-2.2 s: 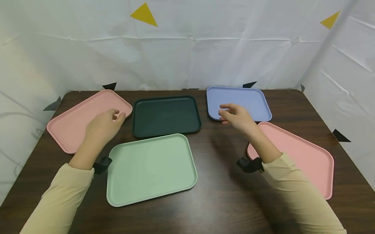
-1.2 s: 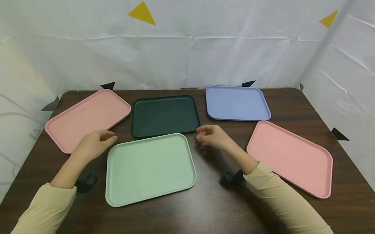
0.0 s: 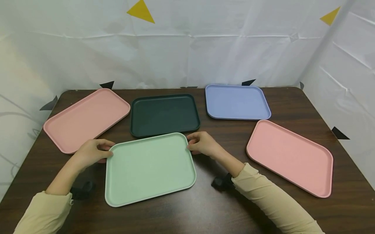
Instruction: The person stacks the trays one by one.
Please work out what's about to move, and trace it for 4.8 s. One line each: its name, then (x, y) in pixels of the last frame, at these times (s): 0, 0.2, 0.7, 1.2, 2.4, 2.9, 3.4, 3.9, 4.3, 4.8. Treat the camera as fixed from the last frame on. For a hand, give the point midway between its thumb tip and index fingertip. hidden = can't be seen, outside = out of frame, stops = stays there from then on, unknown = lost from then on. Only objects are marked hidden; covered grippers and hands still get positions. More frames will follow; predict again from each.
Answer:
light green tray: (151, 169) (151, 169) (156, 167) (167, 164) (186, 162) stops
left hand: (120, 148) (120, 148) (125, 145) (135, 141) (154, 139) (153, 139) (153, 139) (142, 131) (135, 123) (136, 122)
right hand: (188, 142) (188, 142) (192, 141) (203, 140) (219, 142) stops

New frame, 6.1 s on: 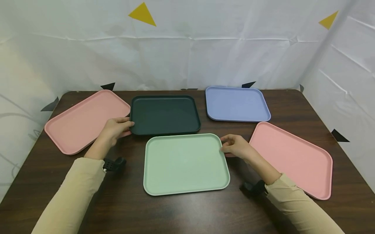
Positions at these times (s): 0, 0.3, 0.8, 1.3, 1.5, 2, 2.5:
right hand: (219, 143) (220, 143) (220, 138) (217, 118) (215, 113) (209, 111) (207, 111)

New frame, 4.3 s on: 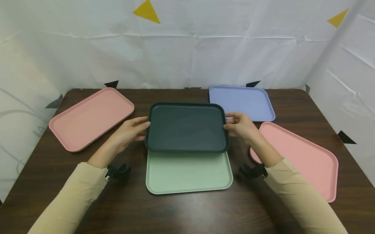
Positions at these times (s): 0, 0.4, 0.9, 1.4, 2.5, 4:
light green tray: (189, 163) (189, 163) (189, 163) (189, 163) (189, 163) (184, 149)
dark green tray: (187, 127) (188, 137) (187, 147) (188, 153) (188, 159) (183, 146)
left hand: (153, 120) (154, 123) (154, 130) (154, 135) (155, 141) (151, 131)
right hand: (223, 120) (224, 127) (223, 134) (223, 136) (222, 141) (219, 132)

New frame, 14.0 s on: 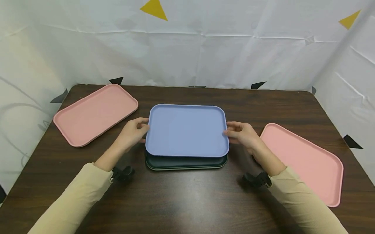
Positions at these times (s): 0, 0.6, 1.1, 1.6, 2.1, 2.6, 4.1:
light blue tray: (187, 130) (185, 136) (186, 139) stops
left hand: (153, 122) (152, 126) (151, 128) (152, 129) (152, 129) (152, 129) (110, 116)
right hand: (223, 127) (222, 132) stops

